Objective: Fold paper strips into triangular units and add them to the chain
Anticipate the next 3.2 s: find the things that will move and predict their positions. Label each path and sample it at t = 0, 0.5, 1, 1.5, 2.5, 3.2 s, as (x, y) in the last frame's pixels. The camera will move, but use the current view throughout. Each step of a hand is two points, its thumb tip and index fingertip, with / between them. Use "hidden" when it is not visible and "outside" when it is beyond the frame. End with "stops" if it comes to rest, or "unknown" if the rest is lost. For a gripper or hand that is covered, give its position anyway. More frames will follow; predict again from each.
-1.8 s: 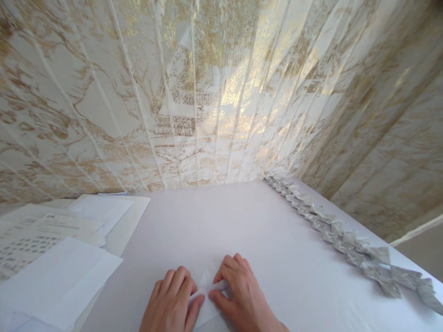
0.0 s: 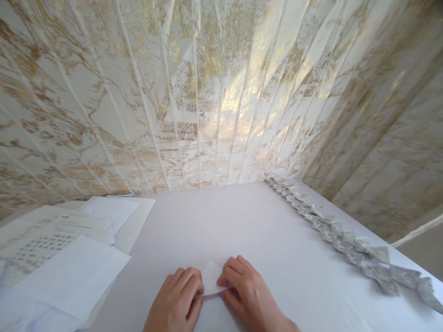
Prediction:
left hand: (197, 291)/(199, 302) (201, 278)/(195, 290) (198, 276)/(197, 280) (195, 276)/(201, 274) (199, 282)/(207, 281) (204, 281)/(207, 286)
right hand: (228, 285)/(220, 291) (227, 273)/(228, 280) (227, 271)/(226, 278) (214, 279)/(214, 264) (240, 279)/(220, 270) (223, 283)/(214, 280)

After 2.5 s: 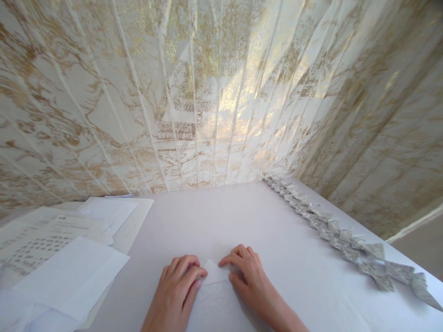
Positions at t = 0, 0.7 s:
right hand: (238, 278)/(219, 269) (221, 281)/(212, 278)

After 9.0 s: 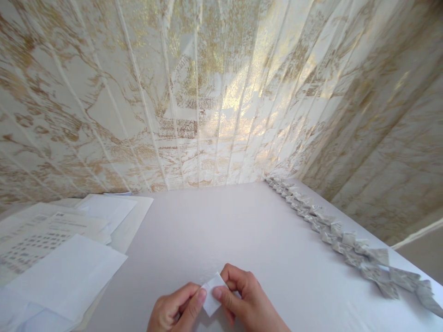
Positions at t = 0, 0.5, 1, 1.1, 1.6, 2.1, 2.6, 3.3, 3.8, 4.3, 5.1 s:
white folded paper piece: (213, 294) (214, 289) (209, 286) (207, 281) (210, 289) (210, 285) (209, 289) (210, 288) (209, 289) (210, 289) (212, 277)
right hand: (213, 286)/(221, 299) (219, 275)/(217, 290) (216, 283)/(207, 293) (217, 280)/(206, 284) (225, 299)/(207, 288) (219, 299)/(212, 291) (220, 280)/(222, 286) (224, 274)/(220, 276) (222, 280)/(215, 271) (230, 284)/(211, 282) (220, 295)/(218, 270)

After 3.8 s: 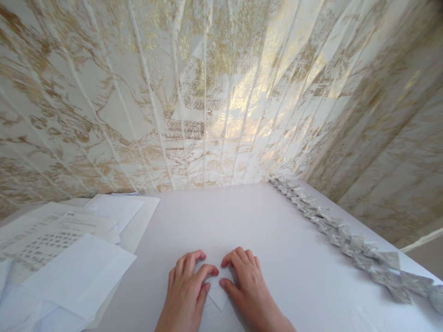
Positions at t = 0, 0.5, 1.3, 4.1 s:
white folded paper piece: (217, 290) (218, 289) (221, 278) (217, 285)
left hand: (201, 281)/(216, 275) (193, 288)/(216, 276) (216, 272)/(217, 280) unknown
right hand: (229, 280)/(223, 272) (238, 285)/(220, 282) (229, 295)/(226, 271) (229, 285)/(223, 284)

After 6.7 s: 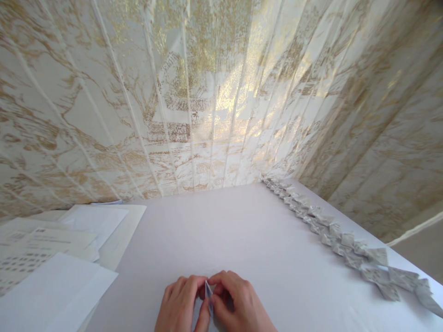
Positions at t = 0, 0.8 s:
right hand: (218, 301)/(206, 291) (223, 300)/(211, 312)

